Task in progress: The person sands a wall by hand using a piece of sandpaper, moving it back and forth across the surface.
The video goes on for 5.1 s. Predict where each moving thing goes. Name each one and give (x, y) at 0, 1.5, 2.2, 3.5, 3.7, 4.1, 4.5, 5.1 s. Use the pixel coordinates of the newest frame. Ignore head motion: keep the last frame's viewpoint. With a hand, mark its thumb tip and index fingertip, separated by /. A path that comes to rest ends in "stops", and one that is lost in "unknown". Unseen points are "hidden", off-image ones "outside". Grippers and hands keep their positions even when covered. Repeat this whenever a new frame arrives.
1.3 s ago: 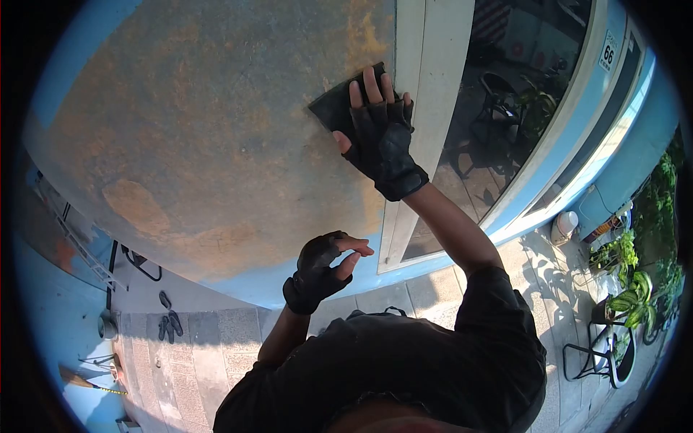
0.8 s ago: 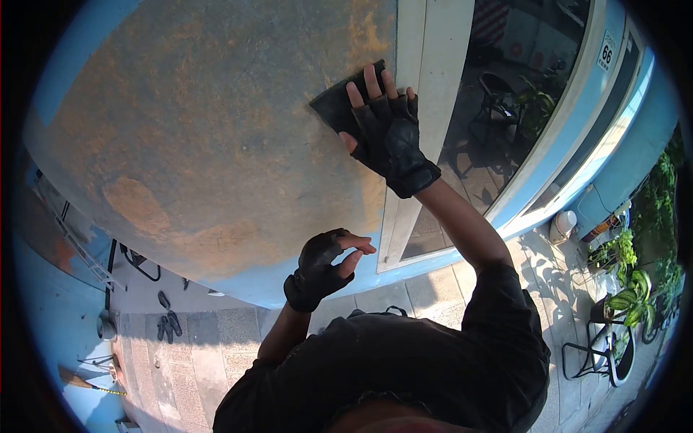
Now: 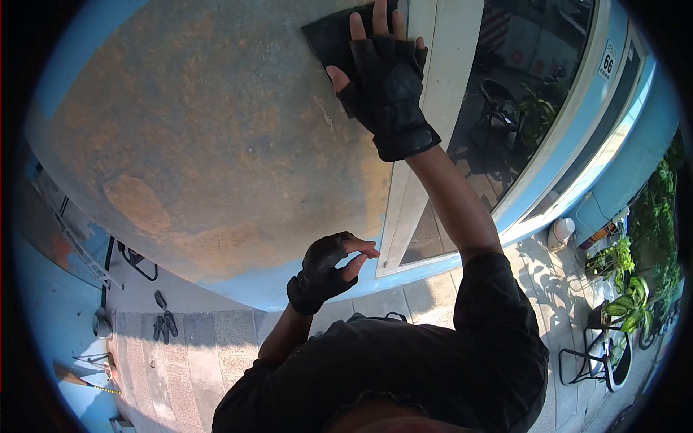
black sandpaper sheet: (355, 41) outside (319, 25) (302, 26) (304, 27) (302, 24) (295, 14) outside
left hand: (365, 254)/(370, 246) (364, 254)/(370, 247) (361, 259)/(368, 251) (355, 258)/(361, 250) (357, 258)/(361, 250) (353, 257)/(359, 250) (350, 256)/(356, 249) (357, 256)/(362, 248)
right hand: (333, 68)/(357, 15) outside (301, 37)/outside (281, 56)/outside (284, 52)/outside (283, 53)/outside (270, 52)/outside (252, 19)/outside

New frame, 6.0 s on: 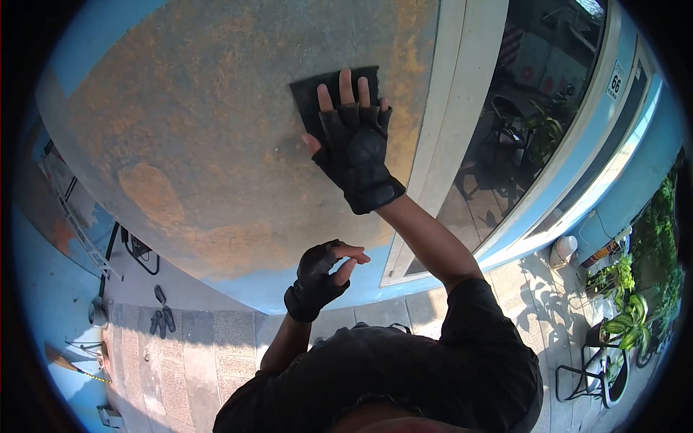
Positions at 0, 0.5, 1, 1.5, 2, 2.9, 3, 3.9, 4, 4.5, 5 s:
black sandpaper sheet: (336, 104) (356, 93) (364, 47) (370, 82) (366, 164) (369, 117) (365, 140) (362, 217) (365, 203) (358, 222) (359, 190)
left hand: (357, 260)/(362, 253) (358, 263)/(362, 256) (365, 268)/(369, 261) (366, 271)/(370, 264) (371, 273)/(376, 265) (373, 272)/(378, 266) (371, 274)/(376, 267) (368, 273)/(372, 265) (367, 273)/(371, 265) (368, 276)/(371, 267) (352, 256)/(356, 251)
right hand: (307, 132)/(320, 82) (329, 117)/(345, 71) (335, 60)/(358, 13) (340, 97)/(358, 52) (344, 182)/(354, 148) (343, 133)/(359, 90) (342, 158)/(355, 120) (342, 231)/(352, 204) (343, 218)/(357, 190) (340, 237)/(350, 212) (338, 206)/(349, 174)

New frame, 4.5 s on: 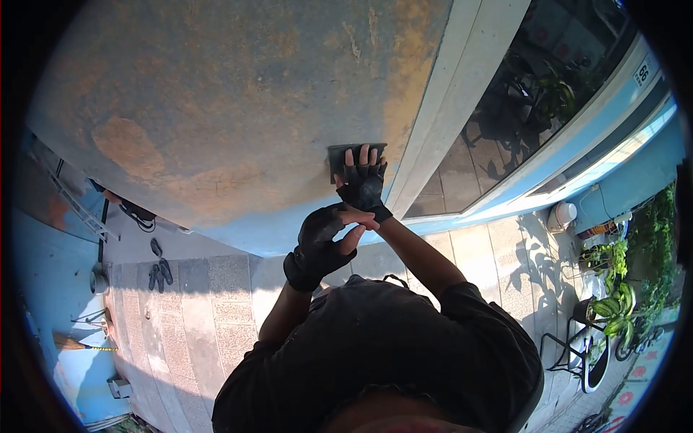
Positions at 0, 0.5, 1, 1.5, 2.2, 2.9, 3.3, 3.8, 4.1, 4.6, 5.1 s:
black sandpaper sheet: (355, 161) (358, 125) (351, 168) (354, 178) (357, 165) (356, 165) (343, 180) (334, 187) (339, 107) (331, 96) (323, 121)
left hand: (365, 226)/(369, 216) (348, 201)/(352, 196) (351, 195)/(343, 178) (350, 200)/(352, 190) (327, 195)/(331, 194) (318, 195)/(324, 196) (314, 198)/(321, 198) (309, 198)/(316, 193) (302, 199)/(307, 190) (299, 196)/(302, 190) (293, 192)/(297, 187)
right hand: (336, 177)/(347, 150) (334, 143)/(347, 107) (338, 191)/(344, 161) (336, 197)/(346, 167) (333, 176)/(365, 154) (327, 174)/(362, 157) (315, 188)/(345, 173) (310, 194)/(329, 180) (304, 122)/(331, 94) (297, 113)/(328, 79) (289, 142)/(320, 110)

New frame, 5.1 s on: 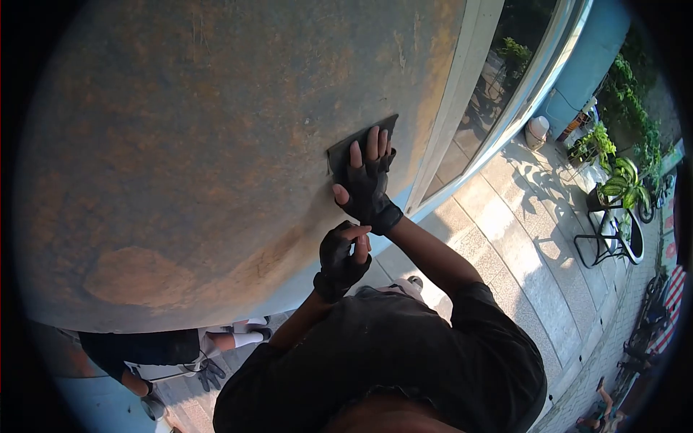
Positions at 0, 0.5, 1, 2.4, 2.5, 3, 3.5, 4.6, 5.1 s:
black sandpaper sheet: (361, 150) (343, 146) (330, 41) outside outside outside outside outside (303, 11)
left hand: (364, 235)/(367, 228) (361, 237)/(364, 231) (368, 241)/(372, 236) (371, 240)/(375, 236) (376, 238)/(378, 233) (412, 233)/(421, 228) (434, 240)/(447, 232) (323, 10)/outside (359, 19)/outside
right hand: (332, 186)/(352, 140) (309, 185)/(327, 129) (285, 101)/(312, 15) (283, 35)/outside (279, 45)/outside (296, 48)/outside unknown

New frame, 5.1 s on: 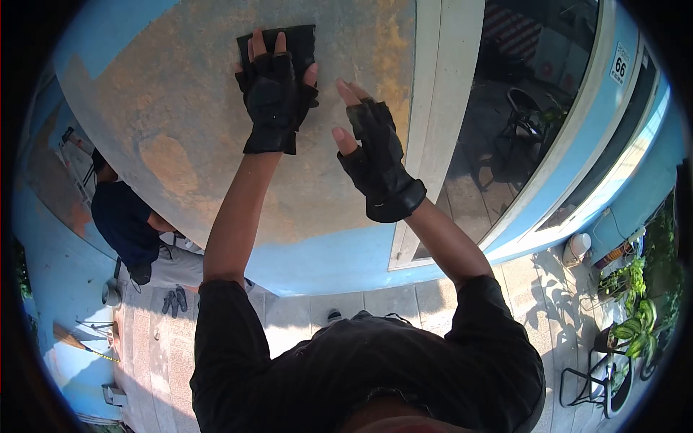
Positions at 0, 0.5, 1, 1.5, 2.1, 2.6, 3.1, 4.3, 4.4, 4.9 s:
black sandpaper sheet: (278, 60) (261, 30) (223, 13) (244, 16) (272, 21) (261, 27) hidden (224, 39) (215, 37) (230, 35)
left hand: (316, 66)/(282, 33) (304, 35)/(272, 4) (268, 8)/outside outside (295, 13)/outside (286, 12)/outside (293, 10)/outside (242, 7)/outside (228, 5)/outside (269, 20)/outside
right hand: (332, 132)/(345, 86) (353, 200)/(364, 169) (351, 231)/(355, 203) (345, 233)/(346, 208) (348, 234)/(350, 208) (341, 237)/(340, 211) (342, 233)/(340, 208) (338, 223)/(333, 217) (335, 218)/(330, 215) (326, 221)/(323, 217)

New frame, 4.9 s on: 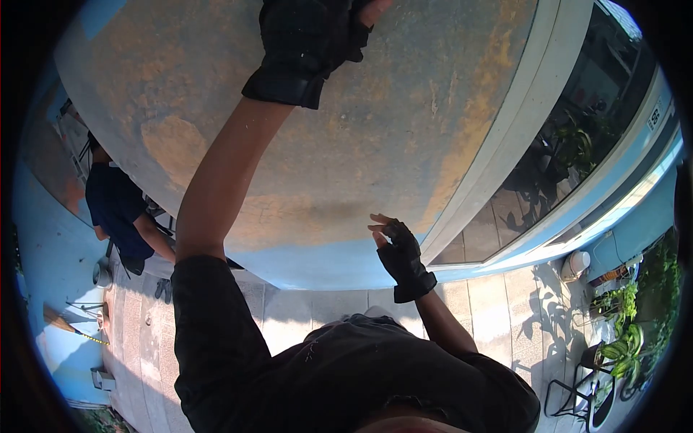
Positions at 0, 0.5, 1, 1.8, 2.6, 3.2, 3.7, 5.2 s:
black sandpaper sheet: outside outside outside (292, 47) (338, 162) (347, 193) (335, 181) (357, 242)
left hand: outside outside (433, 22)/outside (328, 50)/(267, 18) (364, 170)/(329, 138) (367, 203)/(342, 176) (359, 188)/(323, 168) (367, 250)/(357, 233)
right hand: (374, 236)/(371, 232) (362, 239)/(364, 235) (383, 244)/(381, 240) (387, 259)/(383, 246) (364, 272)/(354, 260) (379, 259)/(366, 244) (407, 264)/(392, 250) (380, 285)/(368, 268)

